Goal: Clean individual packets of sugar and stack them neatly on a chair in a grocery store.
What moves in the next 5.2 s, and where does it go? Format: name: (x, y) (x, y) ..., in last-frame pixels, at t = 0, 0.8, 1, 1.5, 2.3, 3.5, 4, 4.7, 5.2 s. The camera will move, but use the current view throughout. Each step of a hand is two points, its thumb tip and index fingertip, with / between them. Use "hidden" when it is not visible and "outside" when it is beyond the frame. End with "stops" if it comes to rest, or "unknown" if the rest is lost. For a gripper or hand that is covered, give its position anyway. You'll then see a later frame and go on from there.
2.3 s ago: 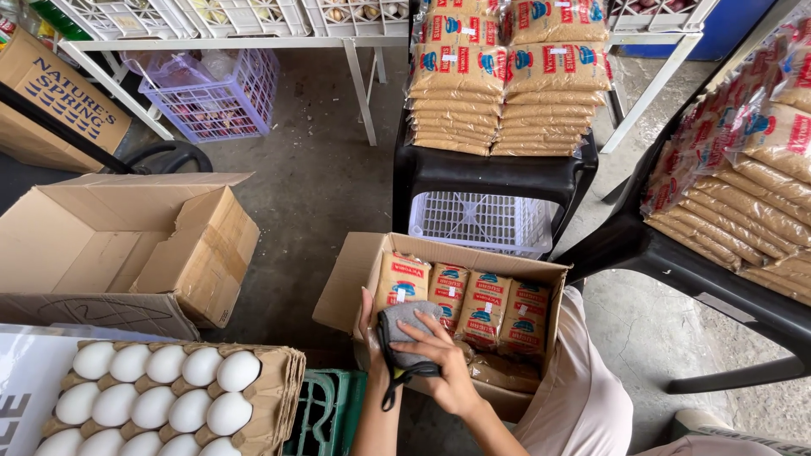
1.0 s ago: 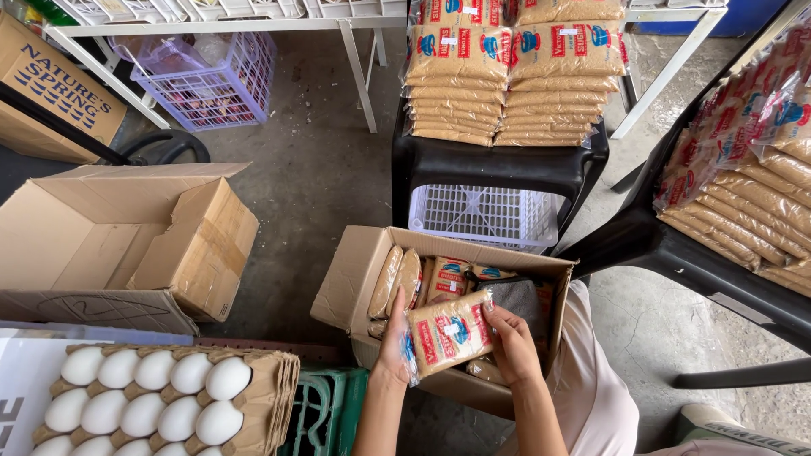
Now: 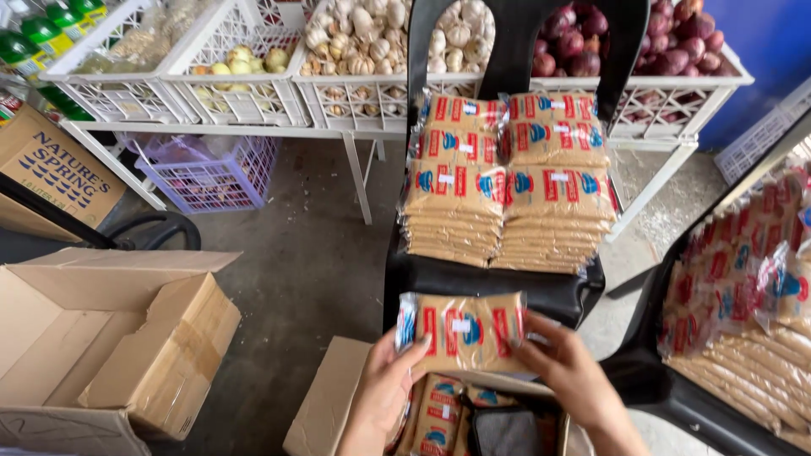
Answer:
gray and yellow cleaning cloth: (507, 433) (507, 433) (507, 433) (507, 433) (507, 433) (507, 433) (496, 432) (495, 440) (465, 410)
brown sugar packet: (461, 332) (465, 133) (460, 136) (463, 138) (457, 146) stops
brown sugar packet: (437, 415) (437, 415) (437, 415) (437, 415) (437, 415) (437, 415) (437, 415) (432, 430) (449, 444)
left hand: (421, 341)/(424, 325) (428, 127)/(426, 128) (420, 133)/(420, 125) (423, 130)/(422, 123) (485, 177)/(480, 152) (472, 316)/(464, 285) outside/(454, 438) outside/(454, 447) outside/(452, 451)
right hand: (517, 345)/(509, 315) (499, 137)/(508, 115) (494, 139)/(504, 119) (495, 140)/(496, 127) (511, 188)/(510, 166) (494, 314)/(492, 277) outside/(495, 413) outside/(492, 413) (475, 451)/(479, 413)

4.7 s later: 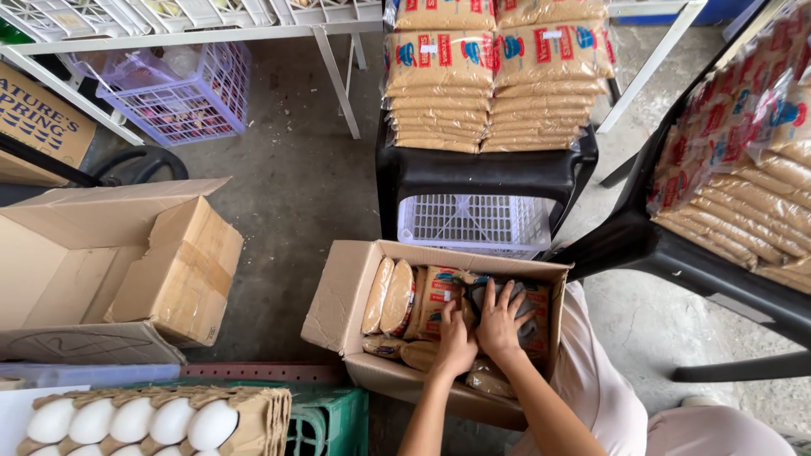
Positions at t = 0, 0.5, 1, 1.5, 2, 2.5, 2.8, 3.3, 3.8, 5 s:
gray and yellow cleaning cloth: (497, 310) (469, 288) (483, 289) (470, 302) (494, 279) (436, 287) (421, 306) (432, 315) (474, 306) (482, 275)
brown sugar packet: (440, 304) (456, 314) (453, 321) (437, 308) (442, 317) (441, 337) (417, 305) (381, 263) (441, 301) (430, 320)
left hand: (471, 341)/(461, 310) (464, 325)/(459, 314) (466, 313)/(454, 308) (469, 320)/(452, 299) (452, 323)/(435, 301) (407, 306)/(434, 289) (374, 281)/(421, 269) (366, 258)/(369, 239) (429, 290)/(428, 273) (400, 307)/(434, 300)
right hand: (485, 321)/(494, 278) (480, 308)/(482, 279) (511, 282)/(497, 278) (456, 328)/(473, 281) (496, 290)/(491, 285) (439, 313)/(427, 274) (437, 341)/(409, 305) (436, 336)/(424, 300) (473, 300)/(449, 300) (477, 295)/(476, 278)

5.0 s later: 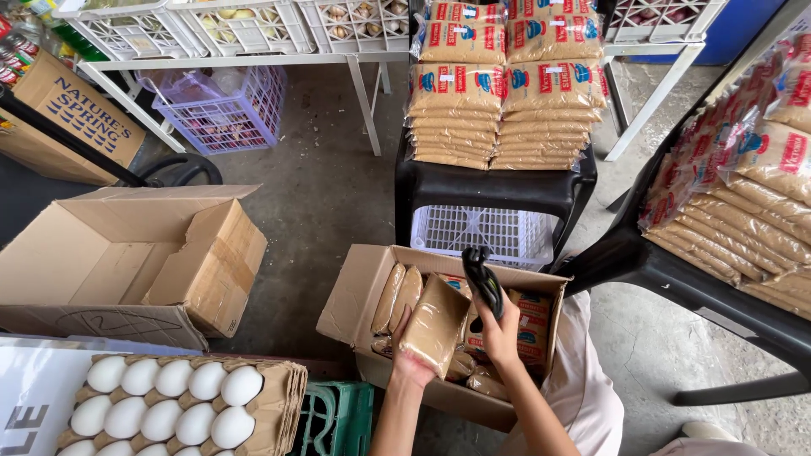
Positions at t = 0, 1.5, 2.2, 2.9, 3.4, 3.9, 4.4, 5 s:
gray and yellow cleaning cloth: (483, 281) (457, 314) (483, 315) (456, 341) stops
brown sugar packet: (433, 324) (402, 297) (459, 323) (448, 313) (460, 294) (484, 130) outside (460, 4)
left hand: (406, 305)/(437, 301) (368, 283)/(410, 266) (454, 358)/(468, 282) (427, 332)/(399, 302) (426, 304)/(419, 283) (451, 144)/(428, 112) outside outside
right hand: (477, 298)/(477, 283) (458, 317)/(458, 304) (498, 299)/(469, 302) (486, 301)/(475, 298) (505, 287)/(495, 278) (535, 124)/(535, 96) outside outside

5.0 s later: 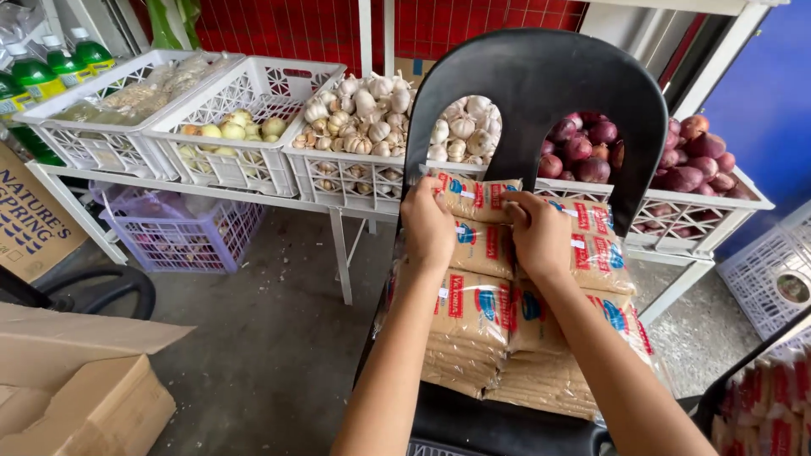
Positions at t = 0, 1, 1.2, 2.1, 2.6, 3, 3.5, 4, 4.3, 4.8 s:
left hand: (437, 194)/(439, 184) (432, 200)/(424, 191) (426, 201)/(409, 184) (439, 205)/(430, 190) (462, 220)/(459, 215) (480, 405)/(475, 343) outside outside outside outside
right hand: (509, 203)/(506, 196) (508, 212)/(513, 209) (508, 214)/(510, 211) (516, 209)/(517, 214) (564, 257)/(552, 243) outside outside outside outside outside

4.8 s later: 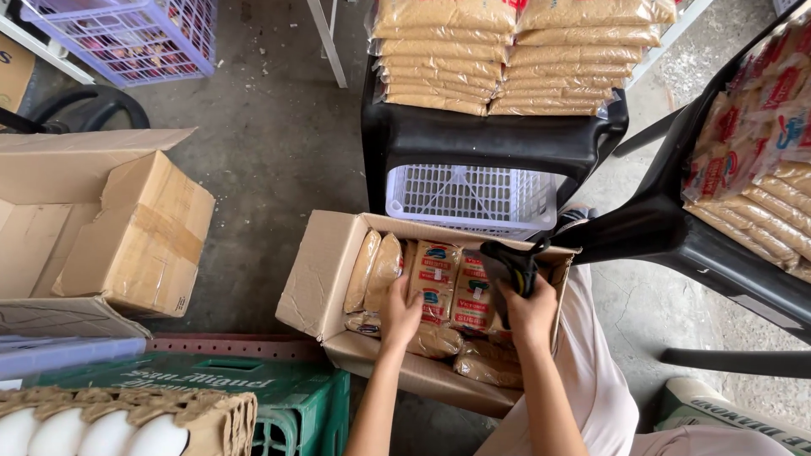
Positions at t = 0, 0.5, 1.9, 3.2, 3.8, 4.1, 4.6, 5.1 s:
gray and yellow cleaning cloth: (509, 270) (514, 262) (512, 283) (467, 346) (535, 312) (526, 309) (468, 303) (425, 311)
brown sugar packet: (433, 281) (438, 257) (443, 300) (422, 302) (500, 332) (491, 339) (461, 370) (433, 360)
left hand: (422, 293)/(407, 274) (453, 265)/(419, 233) (451, 305)/(450, 292) (366, 278)/(389, 250) (478, 331)/(461, 309) (418, 313)/(426, 275) (417, 306)/(449, 289) (398, 295)/(423, 277)
right hand: (501, 283)/(510, 275) (514, 274)/(515, 265) (508, 286)/(504, 280) (478, 329)/(466, 308) (543, 309)/(504, 293) (521, 316)/(497, 298) (498, 310)/(499, 278) (435, 347)/(409, 291)

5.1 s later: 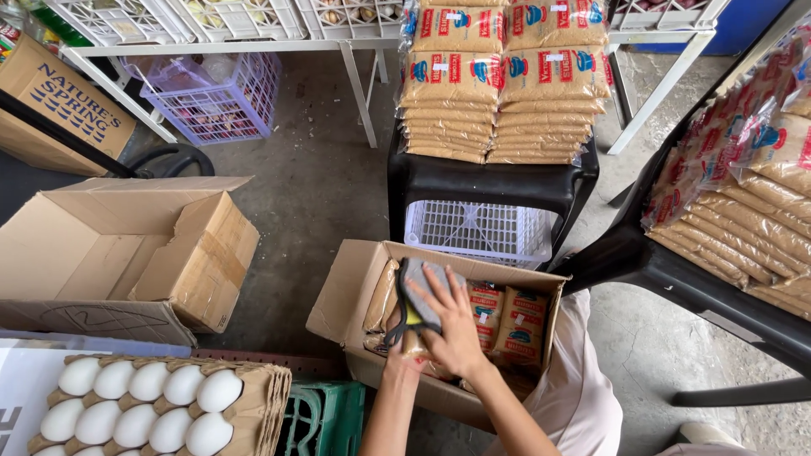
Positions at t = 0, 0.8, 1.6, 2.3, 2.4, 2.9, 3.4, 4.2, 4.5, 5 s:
gray and yellow cleaning cloth: (421, 298) (446, 315) (436, 334) (436, 334) hidden hidden hidden hidden hidden (422, 292)
brown sugar packet: (424, 336) (403, 284) (459, 291) (491, 162) (511, 120) outside outside stops
left hand: (403, 293)/(425, 281) (370, 261)/(403, 249) (415, 274)/(428, 272) (440, 169)/(450, 155) (458, 133)/(466, 125) outside outside (522, 10)/outside (468, 157)/(476, 140) (418, 307)/(402, 285)
right hand: (428, 329)/(408, 279) (435, 336)/(468, 287) (476, 321)/(471, 296) (551, 171)/(548, 147) (571, 120)/(570, 94) outside outside outside (519, 138)/(512, 110) (444, 308)/(437, 293)

